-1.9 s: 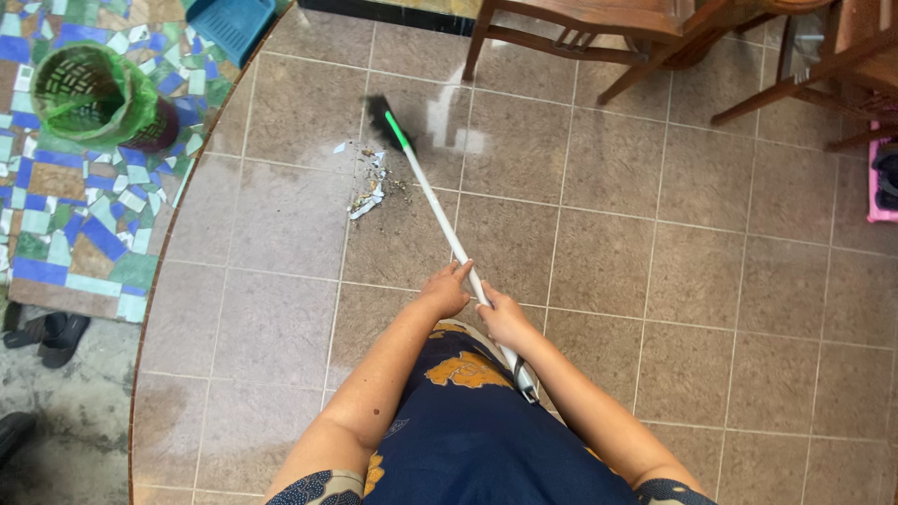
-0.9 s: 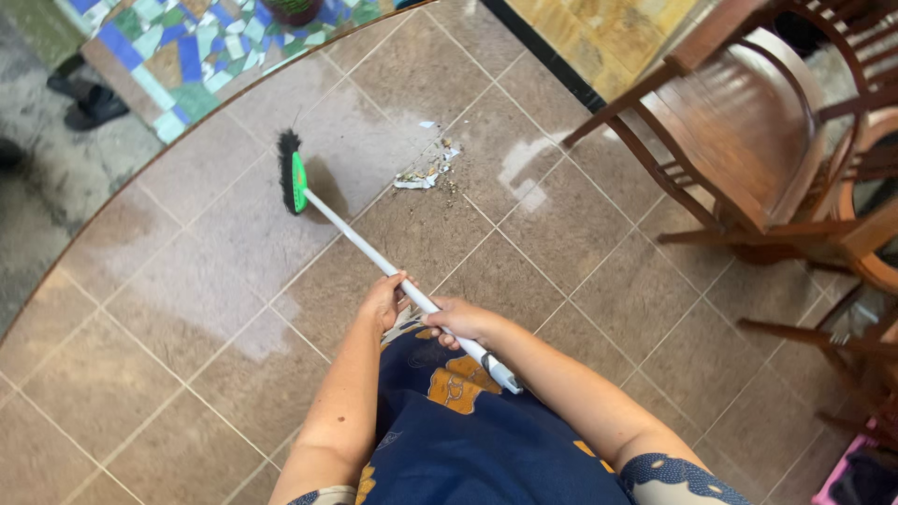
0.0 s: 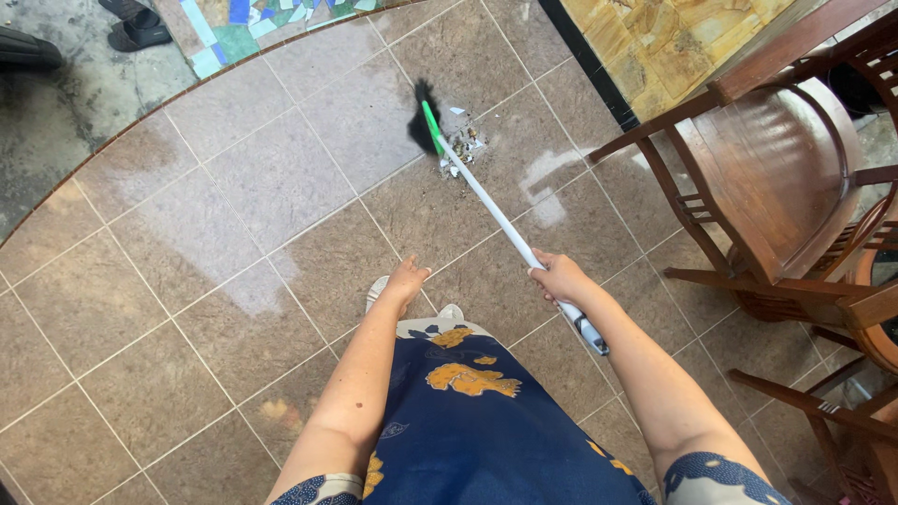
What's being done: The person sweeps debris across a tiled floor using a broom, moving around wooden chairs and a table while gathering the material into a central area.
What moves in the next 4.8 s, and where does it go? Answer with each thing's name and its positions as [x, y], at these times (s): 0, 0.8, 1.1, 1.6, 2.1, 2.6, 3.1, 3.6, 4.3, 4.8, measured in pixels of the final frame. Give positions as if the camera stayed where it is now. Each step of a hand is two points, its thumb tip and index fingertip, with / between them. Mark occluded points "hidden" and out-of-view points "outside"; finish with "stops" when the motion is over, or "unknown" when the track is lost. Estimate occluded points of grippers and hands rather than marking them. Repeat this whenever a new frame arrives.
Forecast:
broom with white handle and green head: [498, 216] [524, 252] [506, 225] [525, 320] [555, 216] [528, 260] [511, 230] [447, 283] [421, 314] [387, 332]
pile of paper scraps and debris: [459, 146] [461, 143] [468, 138] [471, 138] [487, 127] [494, 100] stops
left hand: [428, 271]/[411, 256] [512, 304]/[514, 270] [509, 297]/[509, 258] [506, 306]/[507, 267] [533, 294]/[527, 256] [517, 297]/[502, 262] [485, 307]/[469, 276] [450, 325]/[429, 297] [379, 377]/[377, 374] [357, 403]/[345, 393]
right hand: [531, 276]/[531, 252] [571, 307]/[569, 283] [545, 287]/[545, 260] [575, 390]/[566, 361] [605, 275]/[602, 248] [595, 335]/[588, 303] [559, 283]/[555, 263] [516, 355]/[509, 318] [484, 364]/[478, 348] [468, 409]/[461, 370]

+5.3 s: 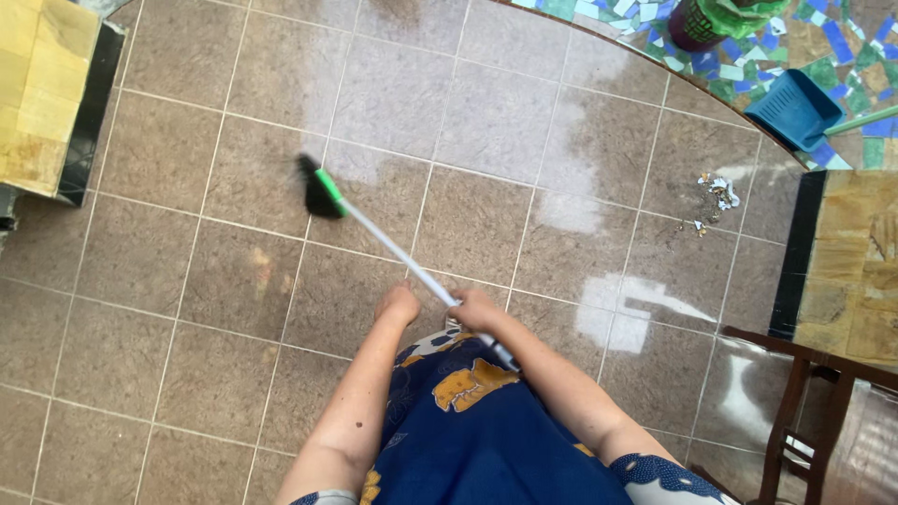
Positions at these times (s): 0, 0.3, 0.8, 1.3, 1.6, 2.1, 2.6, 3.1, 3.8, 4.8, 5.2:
broom with white handle and green head: [406, 261] [510, 245] [535, 221] [407, 187] [466, 131] [601, 167] [520, 180] [450, 224] [526, 262] [505, 323] [372, 376]
left hand: [409, 292]/[407, 281] [421, 290]/[419, 272] [447, 260]/[436, 241] [448, 205]/[431, 201] [435, 190]/[420, 186] [444, 176]/[433, 162] [440, 193]/[430, 178] [423, 238]/[414, 222] [395, 305]/[384, 288] [358, 389]/[355, 367] [364, 409]/[360, 378]
right hand: [450, 310]/[447, 295] [541, 310]/[538, 305] [566, 305]/[566, 281] [455, 230]/[451, 222] [502, 189]/[500, 173] [587, 218]/[598, 208] [510, 263]/[531, 244] [474, 295]/[482, 274] [522, 346]/[532, 327] [505, 389]/[514, 370] [403, 464]/[412, 435]

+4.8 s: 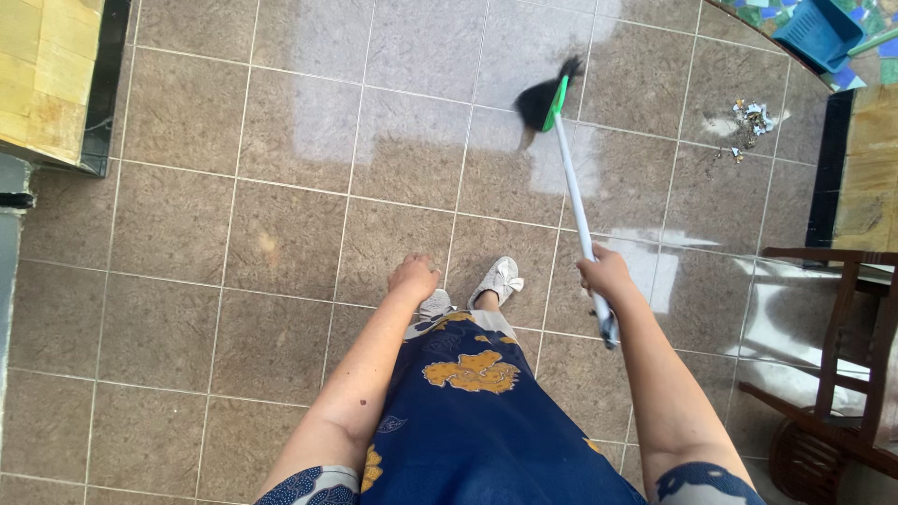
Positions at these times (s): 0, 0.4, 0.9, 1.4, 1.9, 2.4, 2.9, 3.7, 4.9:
broom with white handle and green head: [577, 203] [454, 256] [532, 297] [525, 244] [564, 328] [568, 247] [361, 322] [464, 192] [528, 91]
left hand: [436, 275]/[427, 257] [444, 293]/[434, 267] [451, 306]/[442, 280] [459, 313]/[452, 285] [471, 320]/[468, 291] [465, 321]/[456, 292] [393, 315]/[391, 312] [381, 278]/[370, 258] [410, 172]/[398, 155]
right hand: [581, 266]/[584, 251] [495, 332]/[495, 311] [567, 365]/[563, 357] [550, 336]/[554, 312] [598, 402]/[597, 384] [576, 328]/[588, 301] [422, 377]/[412, 353] [491, 275]/[495, 253] [543, 166]/[546, 159]

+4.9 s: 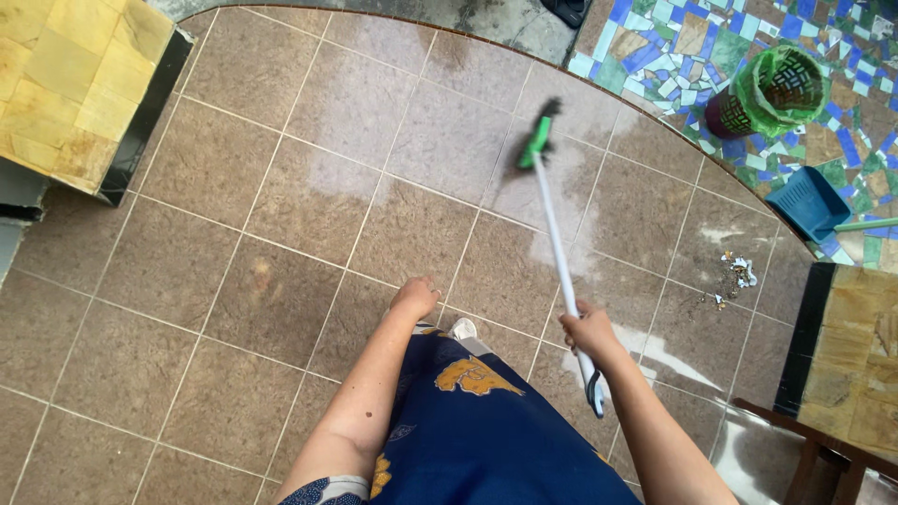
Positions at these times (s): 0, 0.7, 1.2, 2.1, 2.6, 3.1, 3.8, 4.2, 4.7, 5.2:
broom with white handle and green head: [557, 250] [390, 208] [449, 160] [397, 119] [562, 171] [563, 172] [648, 195] [601, 186] [590, 217] [608, 197]
left hand: [438, 292]/[429, 273] [382, 230]/[374, 219] [401, 217]/[395, 201] [361, 211]/[350, 204] [415, 197]/[406, 186] [514, 214]/[508, 200] [499, 220]/[492, 206] [514, 210]/[509, 196] [509, 203]/[506, 189] [514, 210]/[511, 194]
right hand: [561, 319]/[564, 310] [434, 260]/[431, 249] [462, 234]/[471, 219] [419, 172]/[424, 163] [557, 220]/[556, 216] [554, 226]/[566, 212] [628, 235]/[629, 235] [578, 246]/[593, 235] [581, 279]/[584, 273] [583, 264]/[588, 255]

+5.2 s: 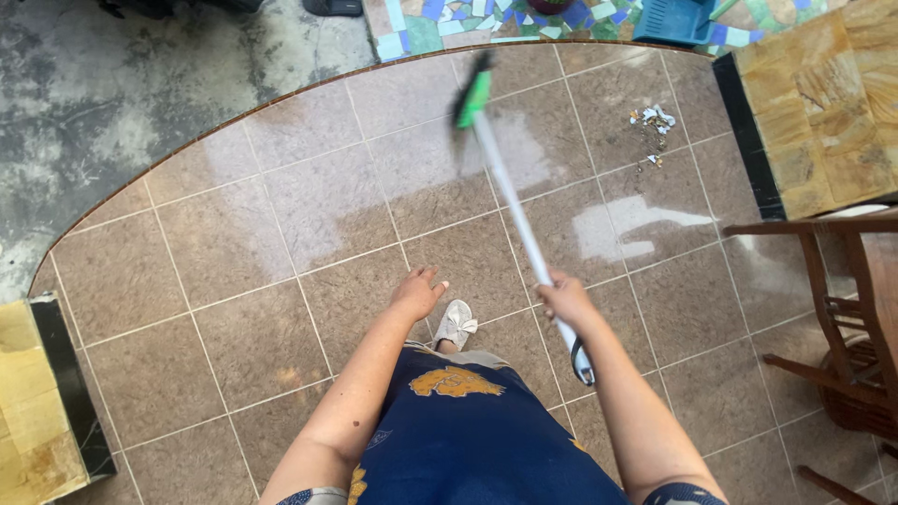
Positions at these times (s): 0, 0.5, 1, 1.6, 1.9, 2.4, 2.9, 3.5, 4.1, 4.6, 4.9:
broom with white handle and green head: [516, 210] [522, 280] [572, 257] outside [501, 483] [591, 367] outside [614, 386] [613, 500] [609, 367] [666, 395]
left hand: [445, 285]/[434, 266] [477, 269]/[470, 250] [486, 282]/[486, 261] [484, 366]/[497, 347] [479, 373]/[490, 354] [489, 387]/[499, 367] [532, 424]/[541, 405] [562, 420]/[560, 398] [586, 425]/[581, 404] [580, 392]/[578, 373] [596, 393]/[588, 374]
right hand: [538, 291]/[538, 271] [557, 350]/[553, 330] [550, 330]/[563, 314] outside [460, 495]/[463, 493] [546, 405]/[558, 396] outside [571, 432]/[579, 416] outside [572, 400]/[579, 388] [605, 445]/[618, 437]

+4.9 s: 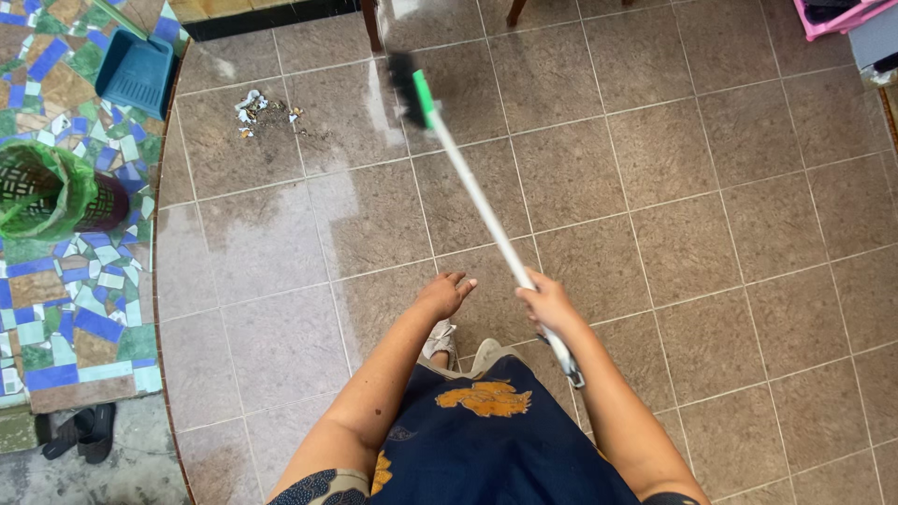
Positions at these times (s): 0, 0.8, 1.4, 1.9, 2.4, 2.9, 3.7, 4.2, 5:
broom with white handle and green head: [485, 213] [537, 235] [593, 151] [524, 162] [549, 115] [496, 40] [474, 131] [513, 189] [410, 186]
left hand: [474, 282]/[461, 272] [524, 246]/[508, 238] [565, 208]/[547, 194] [534, 195]/[516, 186] [502, 181]/[486, 176] [473, 188]/[456, 189] [487, 172]/[470, 171] [466, 214]/[450, 210] [403, 259]/[389, 254]
right hand: [519, 295]/[520, 270] [556, 289]/[551, 275] [609, 221]/[612, 198] [568, 226]/[561, 205] [560, 163]/[557, 153] [522, 92]/[522, 82] [536, 177]/[523, 155] [553, 232]/[544, 212] [449, 223]/[439, 204]

